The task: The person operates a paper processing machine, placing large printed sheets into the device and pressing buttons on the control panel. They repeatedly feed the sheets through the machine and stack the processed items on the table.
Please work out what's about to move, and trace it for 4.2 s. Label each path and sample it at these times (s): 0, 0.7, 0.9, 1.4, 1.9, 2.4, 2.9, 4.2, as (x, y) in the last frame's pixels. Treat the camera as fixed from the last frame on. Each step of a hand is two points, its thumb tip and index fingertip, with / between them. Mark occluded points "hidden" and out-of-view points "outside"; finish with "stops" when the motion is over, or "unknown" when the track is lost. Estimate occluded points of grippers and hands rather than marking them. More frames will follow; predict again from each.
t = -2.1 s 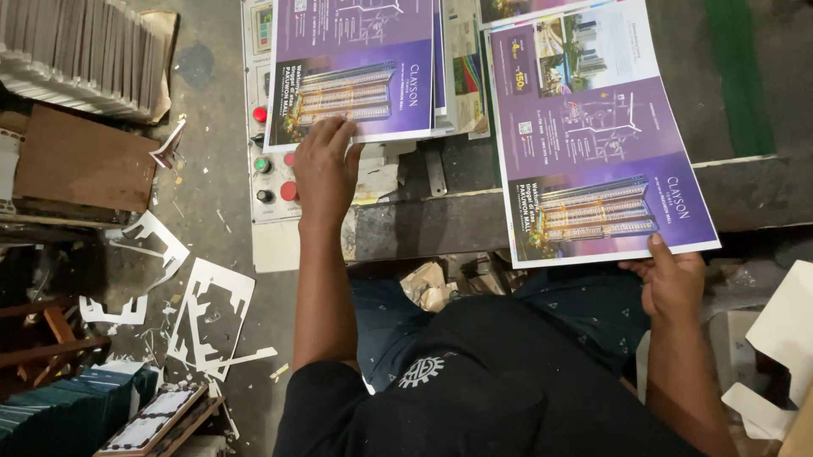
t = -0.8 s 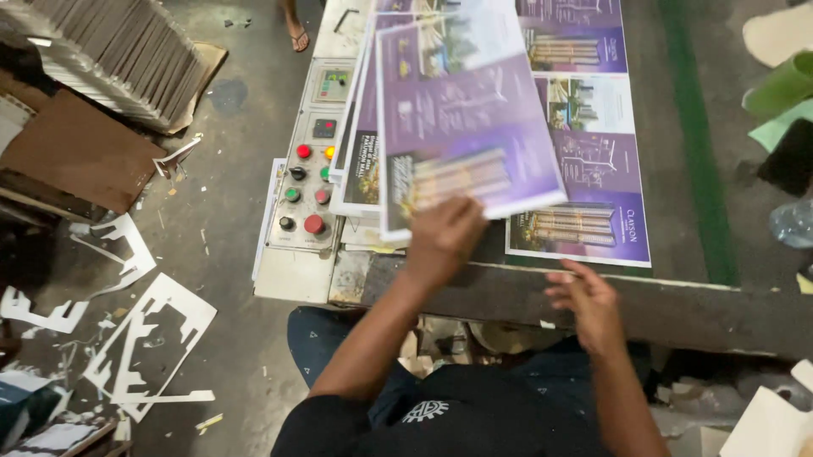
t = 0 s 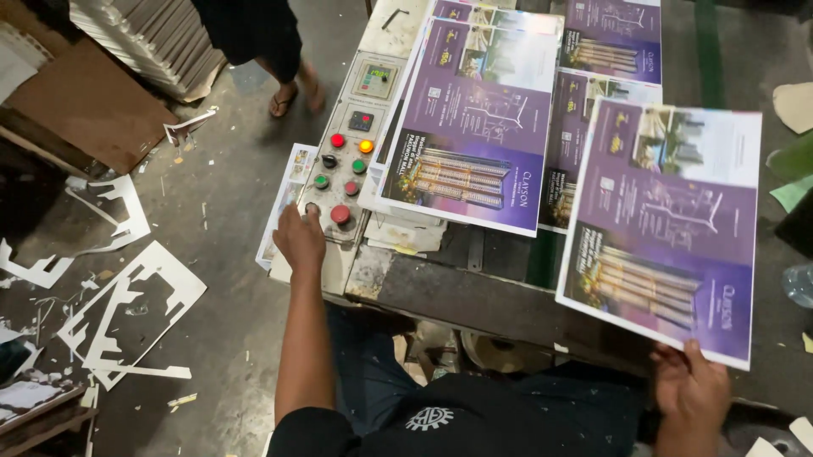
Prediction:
purple printed brochure sheet: (667, 218) (677, 230) (701, 228) (764, 221) (758, 217) (771, 179) (771, 179) hidden
purple printed brochure sheet: (476, 117) (476, 117) (476, 117) (476, 117) (619, 120) (614, 121) (639, 171) (634, 260)
purple printed brochure sheet: hidden hidden hidden hidden hidden hidden (486, 79) (538, 131)
left hand: (313, 210)/(297, 205) (320, 209)/(309, 204) (323, 208)/(306, 204) (323, 198)/(303, 194) (487, 225)/(489, 190) (489, 205)/(496, 192) (583, 306)/(590, 269) (493, 199)/(495, 190)
right hand: (690, 343)/(691, 332) (669, 366)/(665, 361) (665, 367)/(663, 360) (666, 363)/(660, 354) (643, 329)/(640, 321) (648, 307)/(646, 298) (588, 280)/(581, 270) (650, 369)/(646, 362)

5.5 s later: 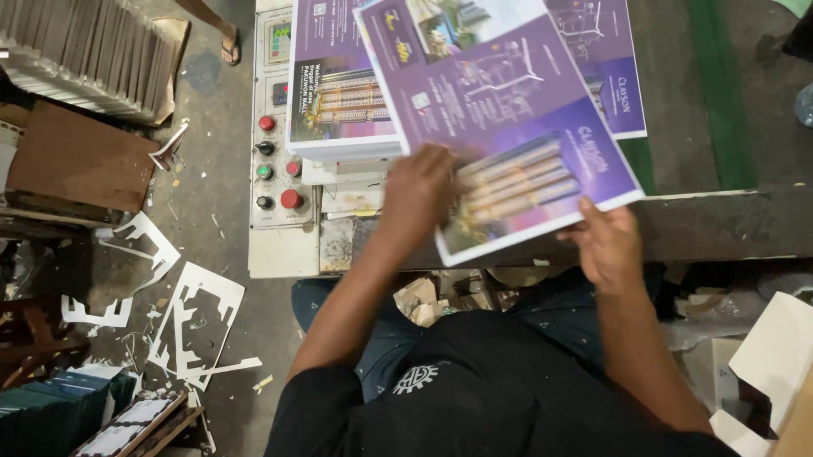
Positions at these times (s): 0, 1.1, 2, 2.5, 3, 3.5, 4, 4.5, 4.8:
purple printed brochure sheet: (493, 95) (592, 140) (601, 70) (601, 70) (601, 70) (601, 70) hidden hidden hidden
purple printed brochure sheet: (328, 44) (388, 64) (403, 73) (474, 95) (592, 127) (628, 165) (593, 152) (586, 94) (582, 81)
purple printed brochure sheet: hidden hidden hidden (334, 47) (334, 47) (379, 39) (394, 65) (383, 59) (377, 57)
left hand: (463, 183)/(458, 160) (396, 152)/(394, 144) (424, 180)/(418, 168) (504, 220)/(492, 199) (424, 171)/(394, 123) (385, 107)/(382, 102) (417, 160)/(411, 152) (413, 163)/(407, 153) (408, 157)/(403, 147)
right hand: (582, 201)/(578, 186) (661, 257)/(659, 249) (632, 233)/(640, 216) (563, 206)/(554, 195) (672, 261)/(670, 248) (694, 297)/(691, 291) (645, 266)/(642, 257) (633, 203)/(633, 195) (631, 185)/(628, 178)

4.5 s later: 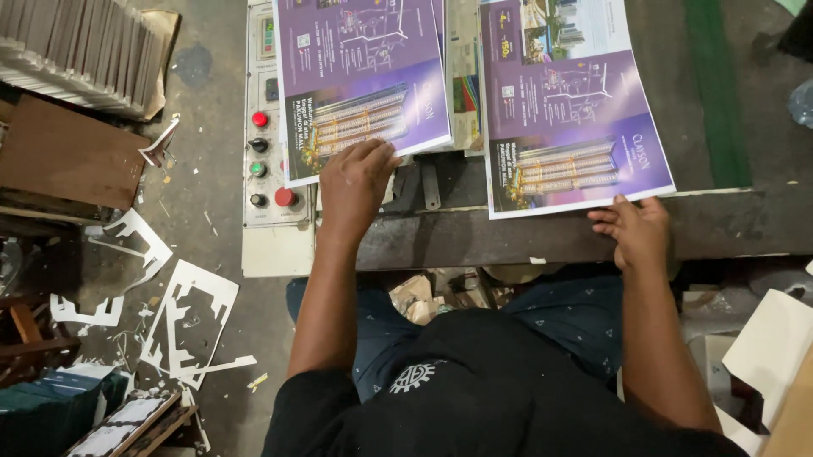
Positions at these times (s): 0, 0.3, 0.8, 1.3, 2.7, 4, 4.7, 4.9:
purple printed brochure sheet: (568, 89) (564, 76) (554, 32) outside hidden hidden hidden hidden
purple printed brochure sheet: (362, 53) (356, 51) (346, 44) (425, 75) (568, 91) hidden hidden hidden
purple printed brochure sheet: hidden hidden (428, 90) (428, 90) (367, 66) (577, 134) (571, 145) (572, 132)
purple printed brochure sheet: hidden hidden hidden hidden hidden (364, 54) (379, 71) (380, 68)
left hand: (396, 158)/(390, 149) (391, 153)/(386, 142) (367, 142)/(364, 129) (496, 201)/(489, 182) (393, 160)/(392, 145) (394, 155)/(373, 122) (396, 159)/(392, 151) (398, 161)/(393, 153)
right hand: (616, 197)/(615, 189) (613, 179)/(610, 172) (607, 134)/(603, 129) (508, 185)/(499, 173) (618, 194)/(614, 189) (660, 252)/(658, 239) (630, 267)/(626, 258) (624, 248)/(619, 242)

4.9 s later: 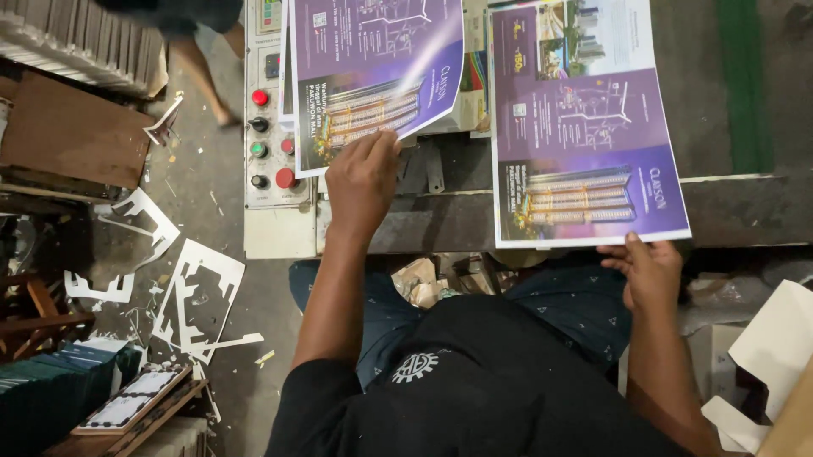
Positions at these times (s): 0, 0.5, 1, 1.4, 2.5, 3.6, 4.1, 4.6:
purple printed brochure sheet: (581, 117) (605, 66) (605, 66) (605, 66) hidden hidden hidden hidden
purple printed brochure sheet: (377, 44) (374, 42) (466, 68) (547, 96) (588, 133) (621, 48) stops
purple printed brochure sheet: hidden hidden (335, 29) (335, 29) (378, 49) (454, 90) (549, 107) (615, 135)
purple printed brochure sheet: hidden hidden hidden hidden hidden (303, 38) (303, 38) (368, 33)
left hand: (396, 144)/(392, 136) (395, 149)/(390, 139) (526, 219)/(519, 193) (403, 137)/(392, 114) (398, 143)/(394, 136) (516, 227)/(509, 208) (408, 141)/(380, 100) (386, 104)/(377, 96)
right hand: (630, 233)/(626, 227) (635, 216)/(646, 199) (547, 198)/(536, 183) (633, 217)/(628, 204) (648, 252)/(642, 242) (541, 205)/(528, 193) (647, 228)/(642, 218) (682, 256)/(681, 245)

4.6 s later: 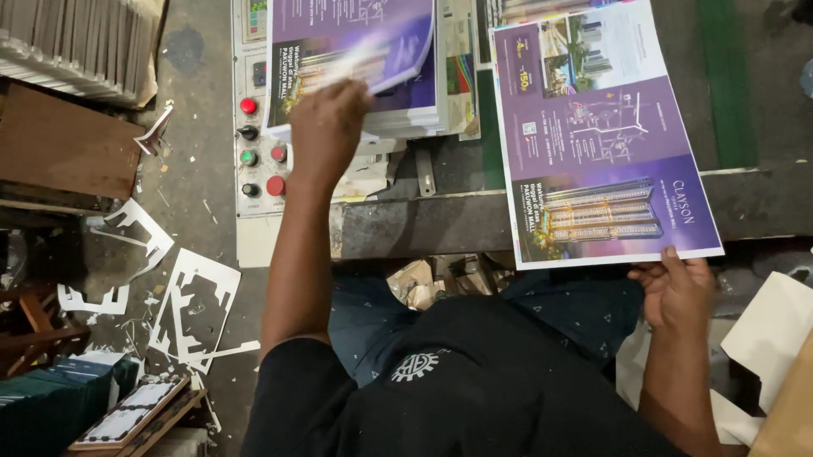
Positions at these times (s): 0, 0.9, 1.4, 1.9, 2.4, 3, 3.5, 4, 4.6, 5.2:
purple printed brochure sheet: (597, 129) (570, 100) (568, 36) (568, 36) (568, 36) (568, 36) hidden hidden hidden hidden
purple printed brochure sheet: (353, 32) (367, 58) (390, 71) (469, 94) (559, 146) (578, 132) (586, 118) (574, 47) outside outside
purple printed brochure sheet: hidden hidden (251, 26) (251, 26) (251, 26) (251, 26) (251, 26) (251, 26) outside (557, 64)
left hand: (373, 103)/(364, 95) (402, 152)/(398, 143) (479, 196)/(469, 179) (342, 178)/(327, 161) (257, 185)/(243, 191) (263, 185)/(250, 190) (264, 179)/(238, 182) (397, 133)/(364, 93) (439, 131)/(435, 120) (406, 123)/(390, 95)
right hand: (667, 248)/(665, 237) (626, 209)/(622, 202) (558, 206)/(554, 187) (591, 202)/(586, 187) (649, 245)/(649, 234) (653, 245)/(651, 238) (647, 225)/(645, 217) (637, 142)/(633, 134) (528, 181)/(520, 164) (611, 192)/(607, 181)

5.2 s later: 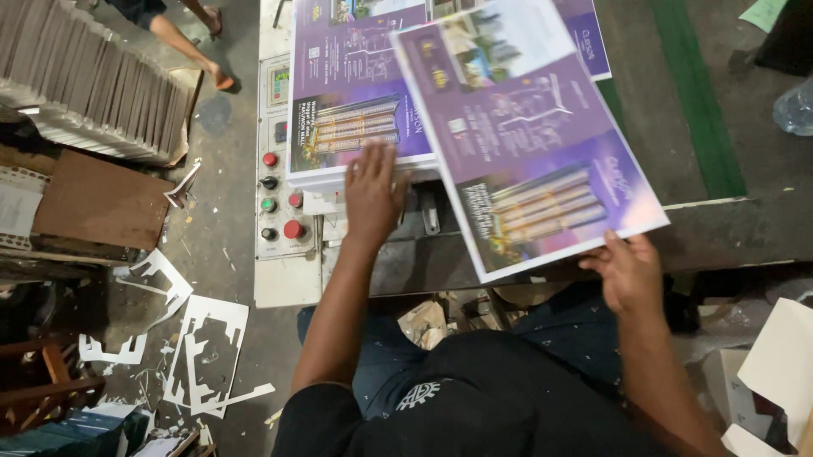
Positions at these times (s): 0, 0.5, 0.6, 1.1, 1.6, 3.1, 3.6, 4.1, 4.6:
purple printed brochure sheet: (521, 124) (572, 152) (564, 147) (561, 80) (561, 80) hidden hidden hidden hidden
purple printed brochure sheet: (349, 61) (362, 69) (361, 72) (365, 65) (442, 119) (552, 111) (566, 83) stops
purple printed brochure sheet: hidden hidden hidden hidden (316, 71) (371, 82) (434, 129) (524, 141) (582, 163)
purple printed brochure sheet: hidden hidden hidden hidden hidden hidden (331, 98) (331, 98) (355, 95)
left hand: (409, 173)/(394, 150) (394, 161)/(381, 151) (392, 160)/(383, 150) (382, 148)/(378, 139) (515, 239)/(511, 216) (392, 157)/(387, 157) (513, 246)/(505, 235) (410, 176)/(400, 158) (384, 158)/(377, 152)
right hand: (607, 232)/(603, 222) (647, 257)/(642, 250) (635, 248)/(630, 240) (614, 201)/(609, 192) (537, 224)/(524, 216) (623, 204)/(617, 197) (531, 250)/(519, 239) (630, 248)/(625, 239) (664, 267)/(658, 260)

